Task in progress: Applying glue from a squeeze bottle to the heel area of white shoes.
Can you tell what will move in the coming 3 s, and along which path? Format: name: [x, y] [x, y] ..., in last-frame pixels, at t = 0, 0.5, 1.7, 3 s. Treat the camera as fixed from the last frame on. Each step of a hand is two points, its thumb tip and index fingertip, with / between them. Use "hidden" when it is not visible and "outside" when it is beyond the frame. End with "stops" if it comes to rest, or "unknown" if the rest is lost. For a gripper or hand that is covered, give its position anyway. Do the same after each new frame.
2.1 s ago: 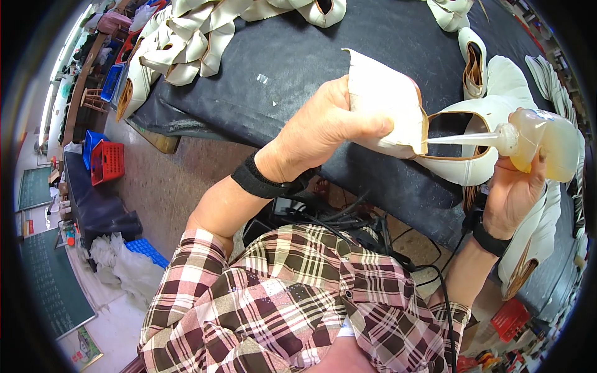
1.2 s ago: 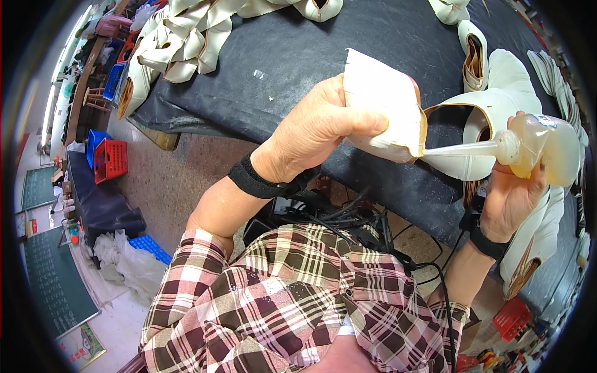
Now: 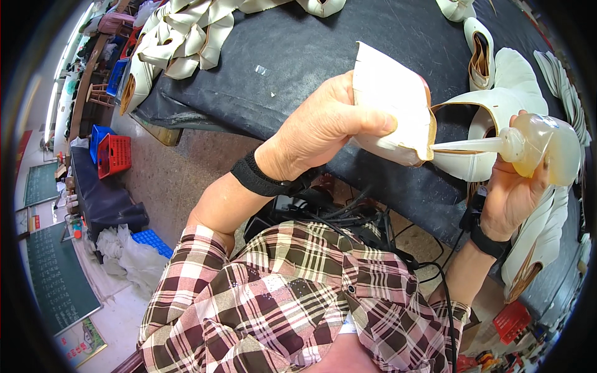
translucent glue squeeze bottle: [541, 147] [544, 144] [514, 123] [492, 114]
white shoe upper: [394, 104] [394, 106] [313, 114] [276, 45]
left hand: [394, 123]/[407, 91] [398, 126]/[407, 90] [319, 135]/[331, 84] [221, 81]/[222, 80]
right hand: [543, 159]/[539, 128] [544, 158]/[539, 123] [524, 136]/[501, 107] [508, 117]/[486, 99]

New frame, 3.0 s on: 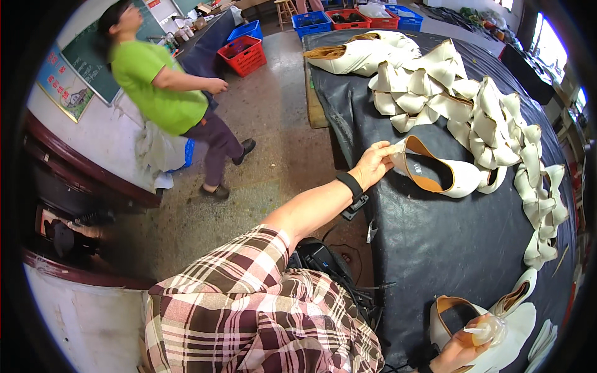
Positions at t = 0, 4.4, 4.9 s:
translucent glue squeeze bottle: [487, 330] [466, 266] [466, 266]
white shoe upper: [438, 172] [423, 159] [423, 159]
right hand: [492, 339]/[493, 320] [440, 349]/[442, 349] unknown

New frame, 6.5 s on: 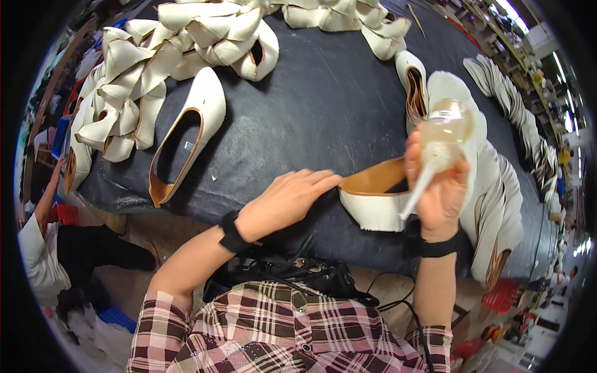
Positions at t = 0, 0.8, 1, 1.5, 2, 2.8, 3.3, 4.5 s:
translucent glue squeeze bottle: [445, 133] [446, 226] [436, 219] [428, 227] [396, 213] [442, 209] [496, 211] [482, 193]
white shoe upper: [381, 196] [367, 169] [331, 178] [369, 254] [352, 244] [283, 230] [304, 242] [306, 244]
left hand: [316, 197]/[335, 181] [354, 200]/[360, 169] [349, 216]/[355, 181] [396, 265]/[394, 254] [365, 240]/[374, 227] [287, 251]/[286, 200] [316, 275]/[311, 217] [312, 277]/[311, 221]
right hand: [463, 157]/[432, 128] [458, 250]/[435, 211] [453, 240]/[425, 207] [462, 258]/[405, 230] [426, 225]/[381, 223] [456, 240]/[430, 192] [497, 247]/[500, 182] [482, 218]/[478, 177]

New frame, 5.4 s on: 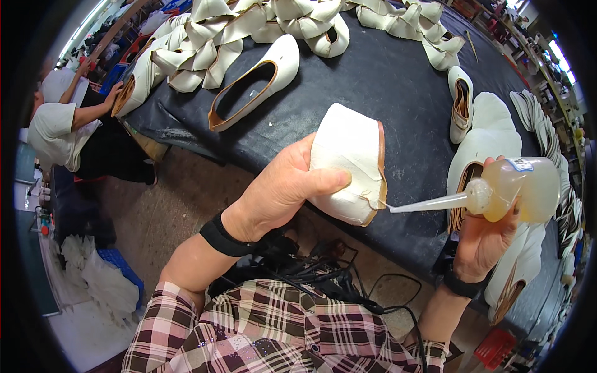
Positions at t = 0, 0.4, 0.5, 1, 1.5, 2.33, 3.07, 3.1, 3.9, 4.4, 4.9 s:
translucent glue squeeze bottle: [516, 190] [512, 196] [519, 200] [514, 198] [510, 196] [520, 207] [517, 202] [518, 201] [509, 194] [538, 223] [486, 198]
white shoe upper: [349, 165] [349, 164] [352, 165] [358, 167] [359, 168] [365, 167] [368, 169] [369, 169] [372, 170] [376, 157] [401, 125]
left hand: [350, 175]/[359, 143] [352, 171]/[360, 141] [354, 172]/[362, 142] [364, 178]/[366, 141] [363, 181]/[367, 143] [370, 171]/[374, 141] [376, 172]/[378, 145] [376, 172]/[378, 146] [382, 171]/[383, 145] [382, 157]/[385, 134] [360, 121]/[370, 95]
right hand: [513, 205]/[509, 166] [510, 211]/[507, 174] [518, 217]/[512, 175] [510, 210]/[509, 173] [509, 210]/[508, 178] [516, 219]/[517, 185] [513, 215]/[510, 183] [513, 213]/[510, 182] [511, 204]/[505, 177] [536, 231]/[528, 201] [499, 210]/[482, 188]

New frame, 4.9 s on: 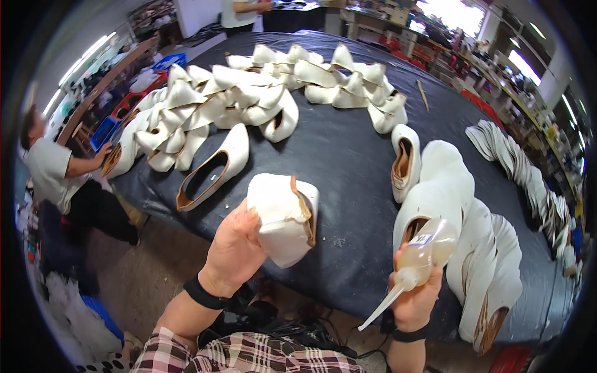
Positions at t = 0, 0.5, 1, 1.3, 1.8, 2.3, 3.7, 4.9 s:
translucent glue squeeze bottle: [427, 252] [420, 250] [402, 239] [404, 245] [435, 269] [456, 284] [467, 322] [366, 271]
white shoe upper: [284, 217] [280, 203] [254, 126] [282, 185] [320, 142] [330, 145] stops
white shoe upper: [429, 209] [429, 209] [429, 209] [429, 209] [429, 209] [429, 209] [427, 238] [317, 241]
left hand: [257, 216]/[280, 188] [232, 190]/[271, 165] [188, 117]/[224, 95] [225, 164]/[271, 147] [284, 149]/[292, 149] [282, 183]/[285, 187] [382, 298]/[393, 295] [311, 289]/[321, 258]
right hand: [441, 261]/[422, 244] [434, 258]/[411, 244] [426, 245]/[391, 229] [415, 257]/[393, 237] [444, 275]/[432, 255] [465, 287]/[458, 270] [471, 326]/[467, 314] [384, 277]/[358, 263]

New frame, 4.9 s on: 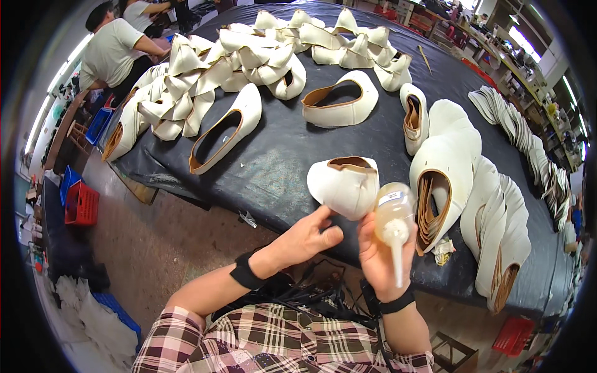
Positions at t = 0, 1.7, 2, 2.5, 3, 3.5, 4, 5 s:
translucent glue squeeze bottle: [395, 213] [475, 180] [473, 178] [477, 178] [472, 180] [471, 179] [474, 183] [417, 193]
white shoe upper: [345, 185] [345, 188] [344, 186] [344, 184] [348, 181] [347, 183] [348, 181] [223, 120]
left hand: [346, 231]/[348, 204] [357, 204]/[354, 175] [355, 202]/[353, 174] [353, 198]/[350, 170] [357, 195]/[354, 168] [358, 196]/[354, 169] [357, 198]/[357, 168] [186, 110]/[195, 101]
right hand: [412, 217]/[386, 204] [479, 190]/[474, 161] [478, 186]/[470, 160] [479, 187]/[469, 163] [475, 185]/[467, 162] [475, 187]/[466, 163] [476, 192]/[463, 171] [429, 201]/[405, 186]

